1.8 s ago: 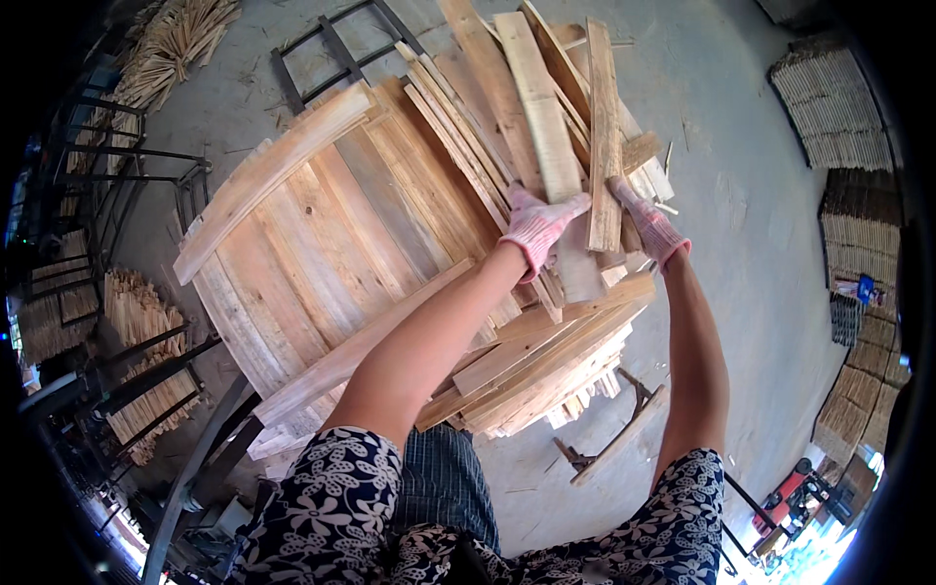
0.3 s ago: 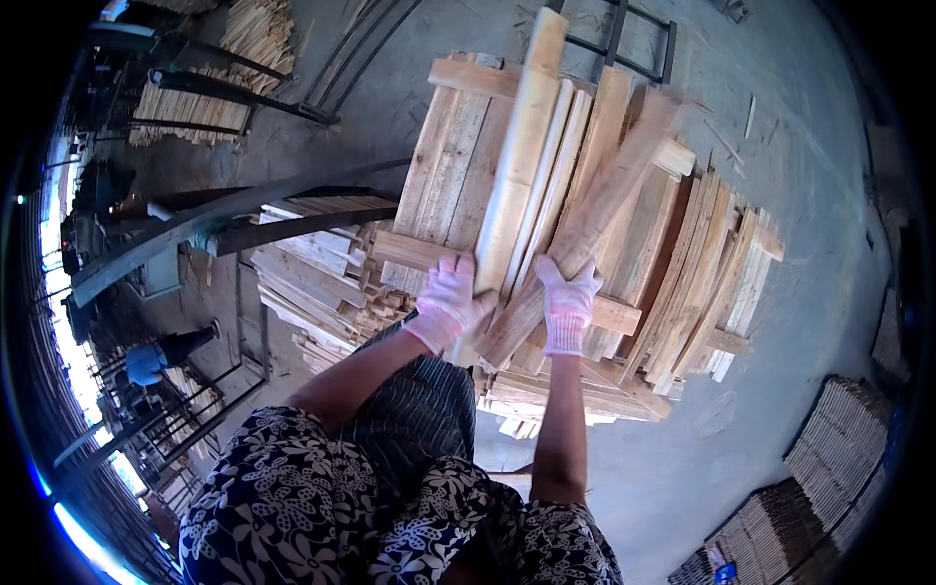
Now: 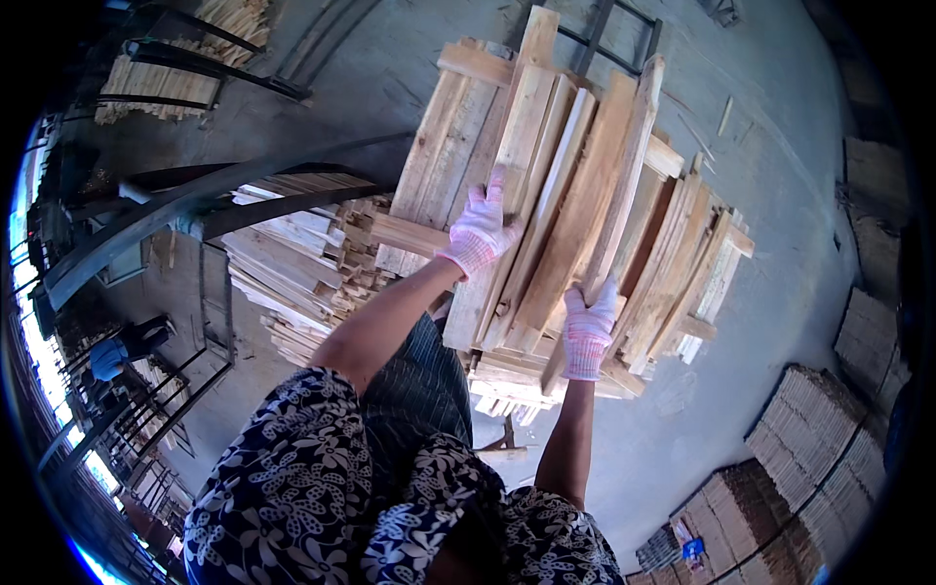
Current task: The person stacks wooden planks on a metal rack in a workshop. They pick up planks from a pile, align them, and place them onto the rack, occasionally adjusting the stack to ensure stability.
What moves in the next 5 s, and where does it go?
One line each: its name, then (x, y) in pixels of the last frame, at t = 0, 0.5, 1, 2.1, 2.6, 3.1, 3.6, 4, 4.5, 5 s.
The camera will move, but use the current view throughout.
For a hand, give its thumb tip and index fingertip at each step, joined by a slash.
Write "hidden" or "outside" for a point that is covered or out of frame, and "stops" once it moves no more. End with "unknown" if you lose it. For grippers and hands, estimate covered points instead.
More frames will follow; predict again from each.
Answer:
pale wooden plank: (506, 168) (475, 139) (513, 154) (507, 199) (439, 144) (456, 153) (435, 141) (440, 146) (428, 144) (424, 148)
brown wooden plank: (614, 219) (629, 239) (643, 198) stops
long pinkish wooden plank: (581, 212) (581, 212) (587, 195) (650, 254) (641, 248) stops
pale plank with ring knot: hidden hidden hidden (562, 213) (559, 179) (548, 220) (534, 200) (490, 188) (456, 167) (448, 171)
orange-brown wooden planks: hidden hidden hidden (590, 193) (590, 193) (590, 193) (590, 193) (590, 193) (570, 206) (486, 168)
left hand: (518, 223)/(493, 168) (494, 147)/(478, 93) (536, 173)/(516, 111) (527, 217)/(512, 165) (461, 150)/(438, 100) (469, 174)/(457, 122) (448, 145)/(423, 104) (436, 143)/(417, 130) (430, 162)/(419, 139) (440, 107)/(448, 87)
right hand: (572, 288)/(608, 265) (601, 276)/(625, 258) (550, 226)/(583, 223) (612, 276)/(637, 257) (537, 220)/(570, 195) (531, 226)/(563, 208) (518, 210)/(554, 195) (485, 175)/(495, 180) (545, 214)/(594, 183) (465, 163)/(500, 143)

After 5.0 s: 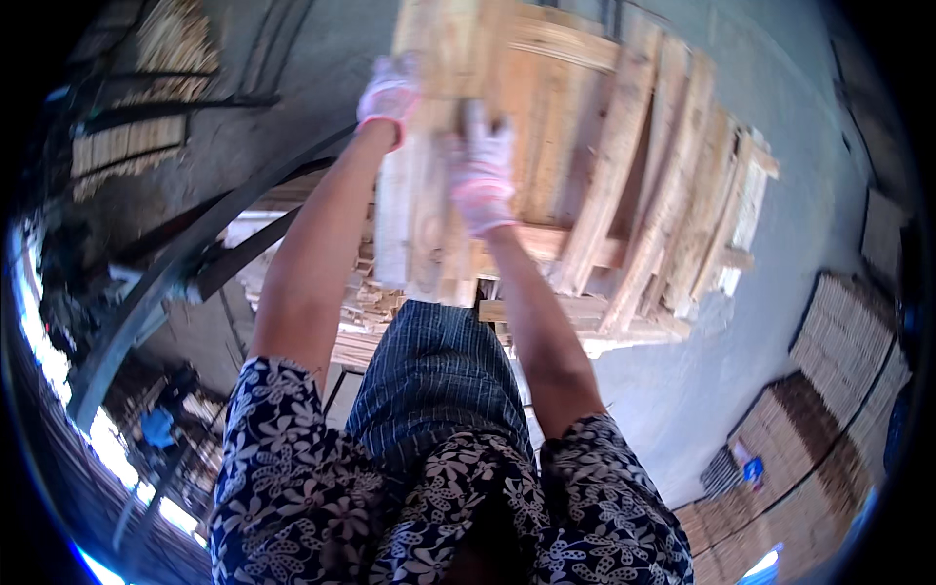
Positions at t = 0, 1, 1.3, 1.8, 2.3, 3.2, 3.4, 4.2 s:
pale wooden plank: (398, 132) (398, 126) (392, 122) (355, 138) (386, 142) stops
long pinkish wooden plank: (667, 197) (667, 187) (487, 152) (449, 162) stops
pale plank with ring knot: (431, 146) (422, 170) stops
bundle of mixed wooden planks: (709, 216) (709, 216) (709, 216) (709, 216) (694, 211) (698, 227) (688, 269) (598, 142)
left hand: (400, 83)/(402, 58) (405, 74)/(384, 64) (398, 63)/(375, 66) (360, 68)/(339, 45) (685, 240)/(675, 197) (687, 224)/(670, 167) (700, 275)/(686, 215) (615, 188)/(585, 126)
right hand: (447, 138)/(479, 104) (631, 189)/(680, 170) (470, 172)/(523, 125) (599, 236)/(633, 216) (699, 268)/(714, 272) (701, 293)/(694, 277) (667, 345)/(659, 327) (615, 259)/(639, 235)

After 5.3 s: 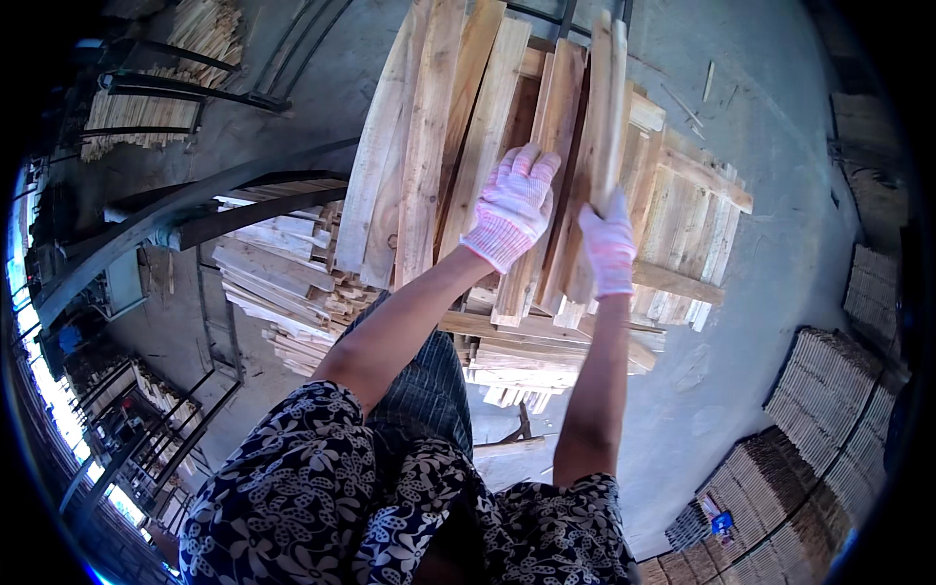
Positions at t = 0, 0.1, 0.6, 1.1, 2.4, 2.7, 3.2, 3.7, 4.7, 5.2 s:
pale wooden plank: (370, 139) (370, 139) (370, 139) (370, 139) (342, 130) (326, 132) (329, 116) (336, 131) (382, 130) (373, 126)
bundle of mixed wooden planks: (556, 175) (557, 174) (567, 184) (560, 187) (537, 194) (526, 174) stops
bundle of greyish wooden planks: (604, 343) (604, 343) (604, 343) (604, 343) (604, 343) (604, 343) (585, 347) (592, 349) (601, 106) (543, 110)
left hand: (548, 192)/(550, 155) (552, 183)/(539, 141) (556, 183)/(561, 138) (568, 194)/(554, 148) (342, 113)/(357, 125) (330, 114)/(340, 126) (334, 108)/(335, 112) (348, 112)/(354, 116) (389, 148)/(368, 146) (530, 66)/(520, 81)
right hand: (580, 209)/(607, 186) (600, 228)/(623, 210) (598, 250)/(635, 223) (567, 265)/(611, 235) (575, 187)/(586, 175) (593, 334)/(611, 345) (553, 317)/(563, 356) (554, 336)/(560, 348) (507, 224)/(573, 200) (498, 139)/(568, 115)

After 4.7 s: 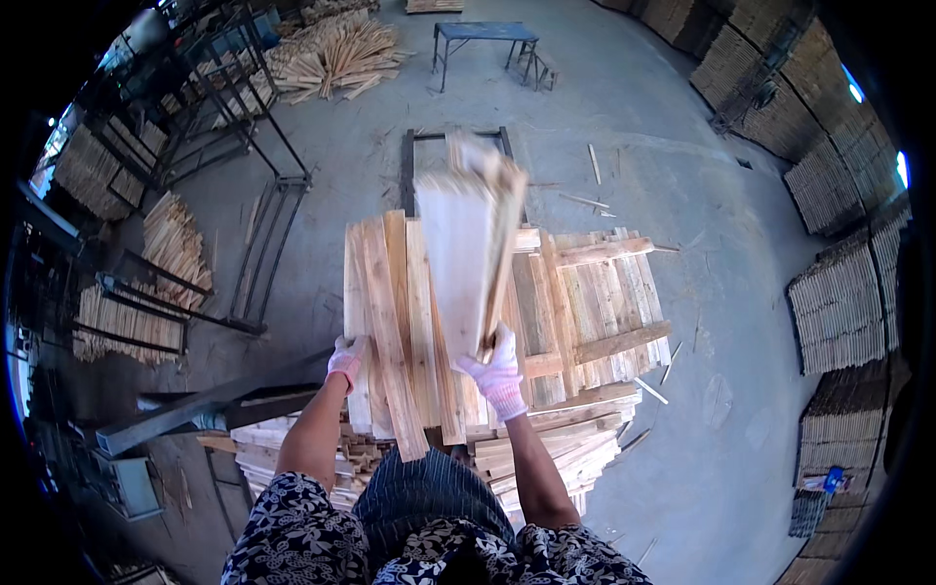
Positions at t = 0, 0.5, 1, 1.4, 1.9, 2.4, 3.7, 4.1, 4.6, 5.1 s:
long pinkish wooden plank: (390, 339) (390, 339) (390, 339) (390, 339) (390, 339) (390, 339) (379, 345) (386, 341) (389, 342) (391, 462)
bundle of greyish wooden planks: (471, 256) (445, 274) (522, 315) (509, 316) (533, 305) (521, 300) (516, 309) (516, 309) (516, 309) hidden
wooden slats with dark knot: hidden hidden hidden hidden hidden hidden (553, 439) (591, 353) (533, 295) (462, 264)
left hand: (363, 337)/(347, 340) (429, 249)/(432, 259) (431, 333)/(406, 308) (364, 345)/(352, 338) (347, 351)/(341, 353) (348, 353)/(334, 355) (383, 338)/(337, 316) (402, 347)/(363, 329) (406, 346)/(372, 330) (422, 464)/(431, 456)
right hand: (458, 359)/(497, 323) (432, 305)/(471, 268) (531, 357)/(541, 331) (512, 348)/(530, 322) (532, 332)/(551, 293) (522, 322)/(538, 291) (522, 436)/(520, 445) (566, 402)/(601, 383) (529, 330)/(552, 291) (492, 298)/(483, 259)

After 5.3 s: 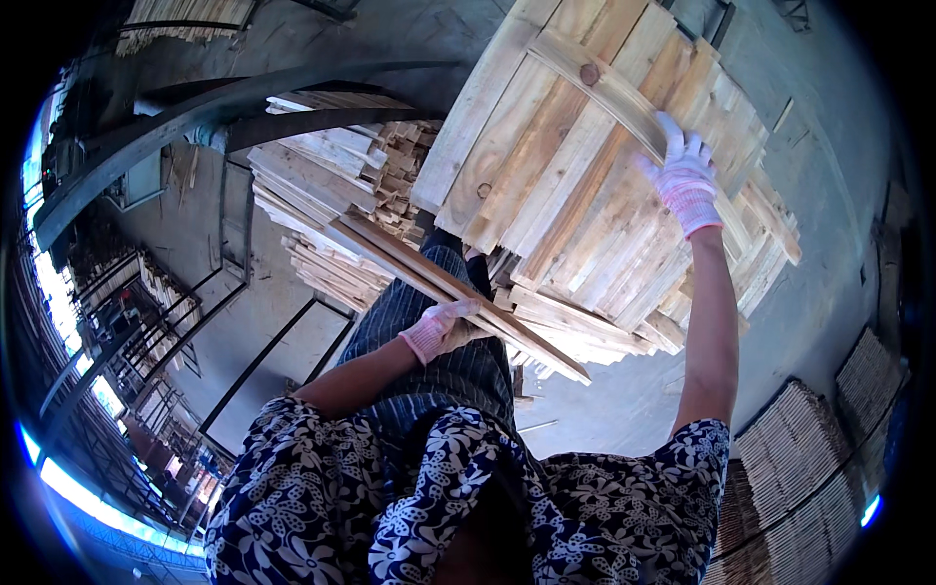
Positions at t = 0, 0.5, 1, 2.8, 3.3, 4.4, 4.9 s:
long pinkish wooden plank: (461, 297) (490, 281) (494, 282) (465, 267) (492, 253) (530, 224) (562, 215)
wooden slats with dark knot: (651, 132) (697, 4) outside (763, 187) stops
left hand: (477, 304)/(484, 300) (511, 283)/(521, 282) (523, 290)/(533, 284) (508, 270)/(515, 264) (526, 278)/(528, 257) (562, 299)/(570, 273) (478, 196)/(508, 159)
right hand: (646, 153)/(657, 111) (700, 34)/outside (660, 20)/outside (447, 146)/(469, 130) (461, 132)/(455, 110) (597, 306)/(592, 266) (612, 257)/(591, 231)

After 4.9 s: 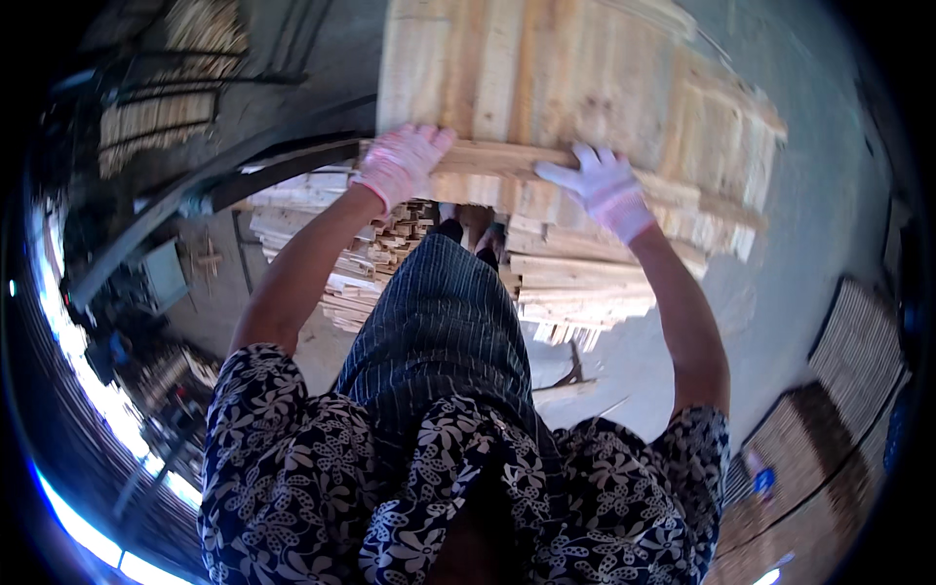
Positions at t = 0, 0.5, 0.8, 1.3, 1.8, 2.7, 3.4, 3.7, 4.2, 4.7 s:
long pinkish wooden plank: (505, 161) (552, 165) (570, 156) (570, 156) (570, 156) (570, 156) hidden hidden hidden hidden
left hand: (430, 176)/(444, 136) (577, 184)/(609, 149) (570, 173)/(602, 143) (585, 181)/(617, 156) (585, 179)/(618, 151) (564, 147)/(599, 124) (538, 307)/(559, 296) (547, 317)/(572, 315) (550, 327)/(578, 317) (545, 324)/(568, 297)
right hand: (575, 184)/(541, 166) (602, 332)/(609, 326) (505, 361)/(507, 357) (493, 378)/(497, 371) (491, 375)/(497, 368) (522, 330)/(525, 325) (536, 301)/(532, 311) (536, 312)/(535, 309) (532, 325)/(527, 310) (541, 329)/(531, 311)

